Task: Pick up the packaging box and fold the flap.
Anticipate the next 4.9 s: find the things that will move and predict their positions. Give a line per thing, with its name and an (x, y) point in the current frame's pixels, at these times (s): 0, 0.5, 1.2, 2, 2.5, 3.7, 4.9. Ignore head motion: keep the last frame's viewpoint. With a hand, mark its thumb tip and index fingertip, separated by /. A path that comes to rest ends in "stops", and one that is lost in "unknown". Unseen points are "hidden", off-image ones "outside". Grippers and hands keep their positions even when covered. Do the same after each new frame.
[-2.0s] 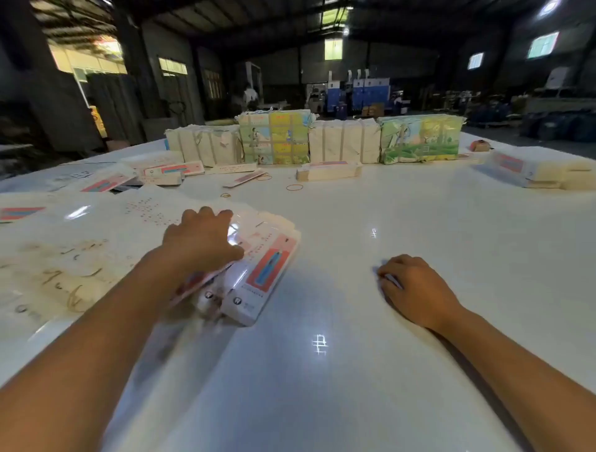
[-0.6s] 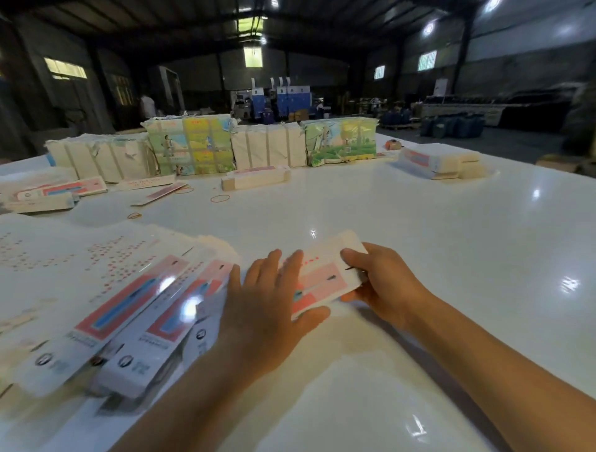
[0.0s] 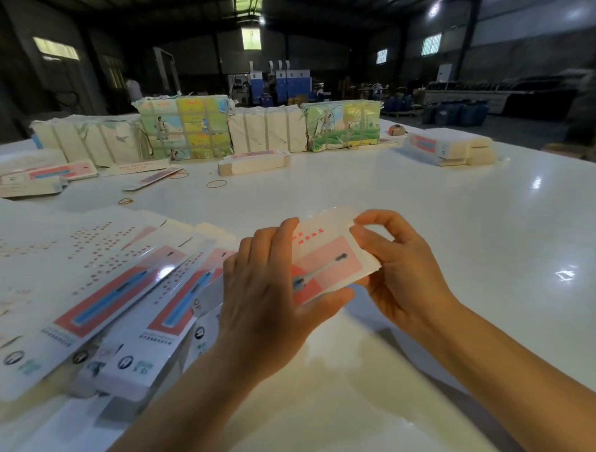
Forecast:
white and pink toothbrush box: (279, 282) (268, 289) (264, 283) (267, 290) (264, 299) (271, 306) (261, 300)
left hand: (347, 281)/(297, 223) (334, 285)/(283, 239) (309, 297)/(278, 271) (323, 300)/(269, 270) (323, 295)/(279, 269) (330, 288)/(289, 276) (321, 298)/(283, 264)
right hand: (349, 230)/(352, 218) (333, 255)/(326, 262) (333, 260)/(340, 261) (343, 249)/(330, 254) (333, 258)/(338, 222) (340, 251)/(330, 260) (352, 265)/(322, 259)

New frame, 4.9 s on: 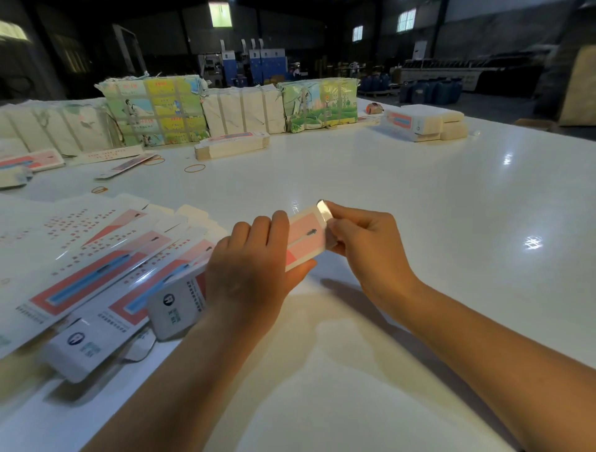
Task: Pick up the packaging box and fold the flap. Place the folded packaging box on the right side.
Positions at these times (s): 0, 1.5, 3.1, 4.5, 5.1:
white and pink toothbrush box: (250, 264) (241, 282) outside hidden hidden
white and pink toothbrush box: hidden hidden hidden (168, 273) (294, 235)
left hand: (308, 258)/(269, 230) (313, 250)/(270, 233) (359, 297)/(347, 271) (185, 266)/(180, 255) (288, 240)/(296, 244)
right hand: (336, 225)/(307, 219) (321, 221)/(309, 216) outside (344, 245)/(334, 245) (344, 239)/(337, 240)

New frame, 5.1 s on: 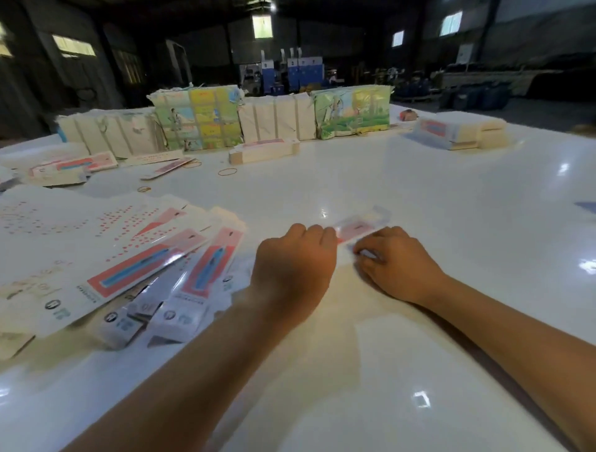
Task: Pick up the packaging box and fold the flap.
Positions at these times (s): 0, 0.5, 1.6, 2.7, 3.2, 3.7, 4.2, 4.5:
white and pink toothbrush box: (312, 248) (311, 265) (302, 253) (308, 266) stops
left hand: (306, 253)/(314, 256) (314, 271)/(325, 254) (348, 258)/(307, 224) (364, 265)/(321, 232) (364, 276)/(323, 249) (356, 273)/(319, 244) (359, 270)/(318, 241) (364, 268)/(320, 244)
right hand: (363, 253)/(356, 254) (388, 210)/(368, 228) (388, 228)/(383, 217) (380, 227)/(364, 219) (372, 226)/(365, 243) (382, 222)/(361, 225) (376, 224)/(371, 246) (381, 222)/(380, 245)

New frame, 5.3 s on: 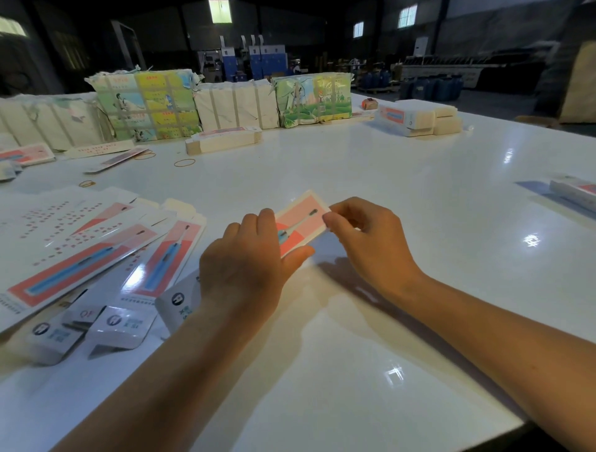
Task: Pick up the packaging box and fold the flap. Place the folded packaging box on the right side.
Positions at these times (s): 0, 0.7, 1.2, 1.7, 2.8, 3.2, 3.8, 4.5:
white and pink toothbrush box: (253, 256) (255, 267) (552, 90) outside hidden hidden hidden outside
white and pink toothbrush box: hidden hidden hidden hidden hidden (92, 274) (270, 247) (275, 271)
left hand: (312, 246)/(265, 230) (310, 275)/(271, 250) unknown
right hand: (327, 212)/(324, 221) (310, 266)/(292, 215) (520, 128)/(523, 105) outside (316, 260)/(319, 285) (318, 264)/(315, 275) (320, 257)/(316, 266) (337, 228)/(328, 230)

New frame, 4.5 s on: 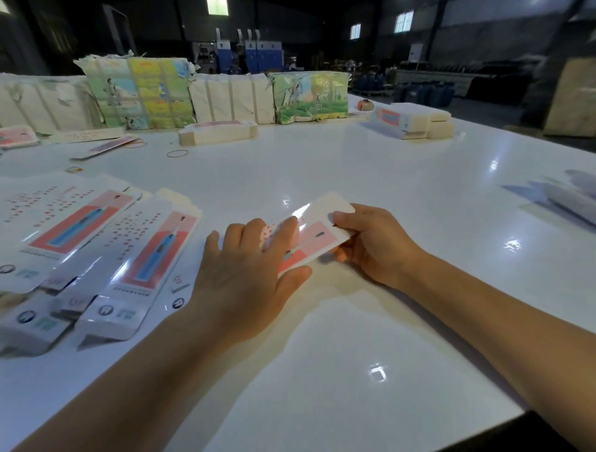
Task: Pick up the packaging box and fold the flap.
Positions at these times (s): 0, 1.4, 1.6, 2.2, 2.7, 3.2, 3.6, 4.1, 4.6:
white and pink toothbrush box: (265, 259) (254, 259) (255, 260) (245, 247) (235, 239) (248, 246) (249, 250) (249, 248) (260, 258)
left hand: (311, 262)/(291, 211) (315, 264)/(272, 212) (310, 260)/(273, 222) (308, 248)/(262, 236) (296, 240)/(247, 225) (309, 246)/(261, 230) (318, 249)/(265, 233) (315, 249)/(266, 224) (334, 254)/(276, 232)
right hand: (329, 219)/(320, 221) (310, 254)/(303, 238) (307, 247)/(309, 246) (311, 229)/(324, 245) (348, 200)/(343, 196) (331, 218)/(343, 184) (335, 222)/(321, 226) (329, 210)/(365, 181) (339, 213)/(331, 227)

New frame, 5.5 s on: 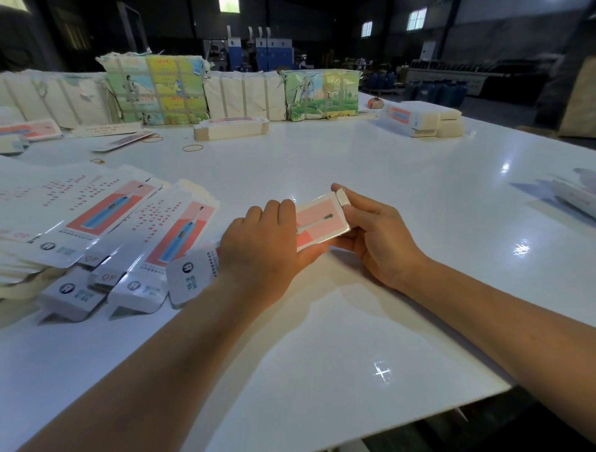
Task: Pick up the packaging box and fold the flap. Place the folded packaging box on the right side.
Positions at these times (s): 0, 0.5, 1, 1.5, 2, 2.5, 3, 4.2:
white and pink toothbrush box: (264, 242) (263, 245) (257, 239) (251, 242) (242, 250) (461, 110) outside hidden
left hand: (331, 231)/(282, 219) (331, 236)/(285, 225) (323, 234)/(278, 201) (317, 234)/(271, 216) (320, 257)/(279, 231) (307, 266)/(304, 244) (288, 276)/(287, 254) (155, 191)/(127, 181)
right hand: (338, 210)/(327, 187) (343, 208)/(326, 214) (332, 208)/(333, 211) (334, 218)/(332, 220) (315, 254)/(307, 211) (494, 133)/(491, 123) outside (323, 239)/(313, 242)

